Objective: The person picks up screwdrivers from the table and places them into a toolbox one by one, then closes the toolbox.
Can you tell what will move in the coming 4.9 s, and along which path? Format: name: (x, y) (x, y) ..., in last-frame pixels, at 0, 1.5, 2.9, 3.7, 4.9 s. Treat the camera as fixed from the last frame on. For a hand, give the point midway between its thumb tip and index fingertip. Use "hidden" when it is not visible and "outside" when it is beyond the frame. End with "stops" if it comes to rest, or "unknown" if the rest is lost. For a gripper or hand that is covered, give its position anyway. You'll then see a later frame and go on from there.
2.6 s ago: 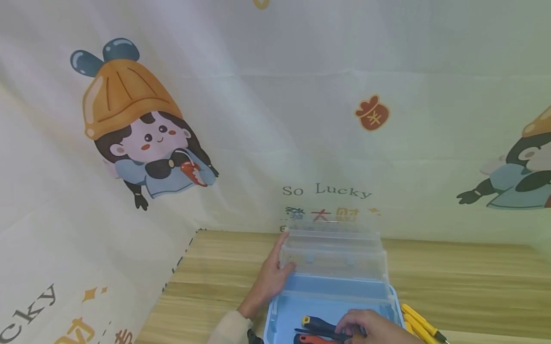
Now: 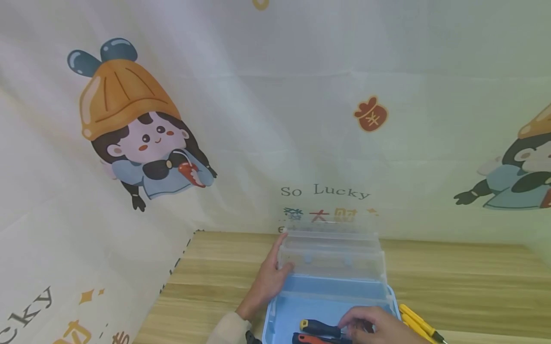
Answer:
right hand: (335, 315) (379, 301) (406, 295) (402, 297) (398, 305)

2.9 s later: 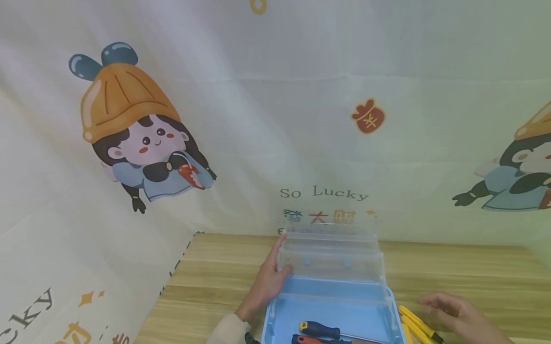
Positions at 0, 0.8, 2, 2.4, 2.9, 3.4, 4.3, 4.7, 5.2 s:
small yellow screwdriver: (424, 328) (424, 328) (422, 324) (423, 324) (423, 324) (425, 316) (427, 309) stops
right hand: (406, 296) (401, 299) (398, 306) (398, 305) (398, 302) (398, 296) (402, 289) stops

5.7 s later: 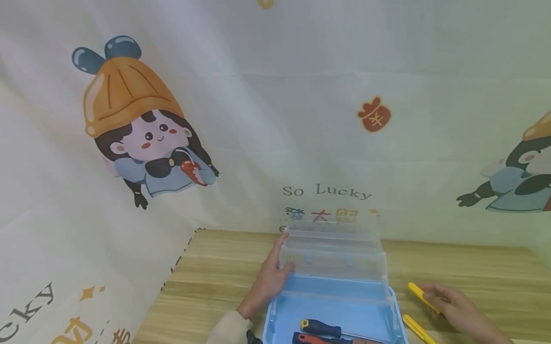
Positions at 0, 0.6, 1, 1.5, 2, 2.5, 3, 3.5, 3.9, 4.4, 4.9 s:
small yellow screwdriver: (427, 301) (423, 292) (424, 285) (420, 279) (415, 272) (411, 264) (405, 258) (399, 254) (395, 250) (389, 245) (384, 239)
right hand: (403, 281) (398, 273) (399, 267) (395, 261) (392, 255) (387, 248) (381, 242) (374, 238) (371, 235) (366, 231) (362, 226)

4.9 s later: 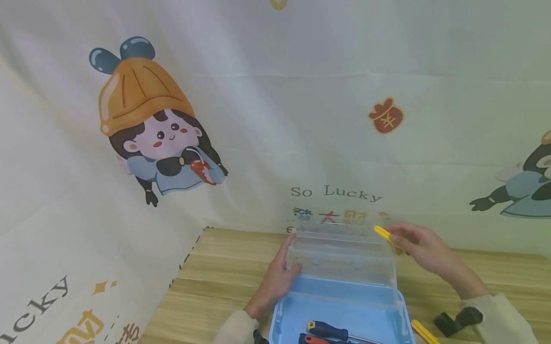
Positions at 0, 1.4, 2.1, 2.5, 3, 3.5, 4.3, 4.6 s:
small yellow screwdriver: (393, 242) (371, 235) (357, 239) (352, 241) (349, 244) (348, 248) (348, 252) (348, 253)
right hand: (371, 228) (350, 226) (337, 231) (332, 233) (328, 237) (328, 241) stops

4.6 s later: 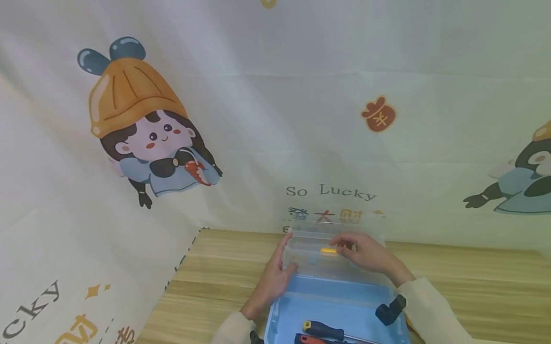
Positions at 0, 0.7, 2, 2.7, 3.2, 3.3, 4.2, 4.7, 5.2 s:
right hand: (323, 242) (323, 242) (338, 234) (360, 238) (372, 245) (374, 247) (397, 272) (402, 288) (402, 306)

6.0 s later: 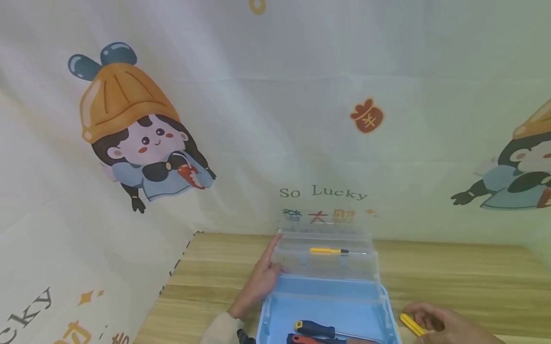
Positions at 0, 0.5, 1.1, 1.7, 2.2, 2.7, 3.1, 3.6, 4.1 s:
small yellow screwdriver: (420, 332) (420, 331) (420, 329) (424, 326) (427, 318) (429, 316) (430, 310) (426, 290) (418, 274)
right hand: (394, 310) (393, 313) (393, 312) (396, 310) (397, 303) (397, 298) (398, 292) (395, 274) (389, 260)

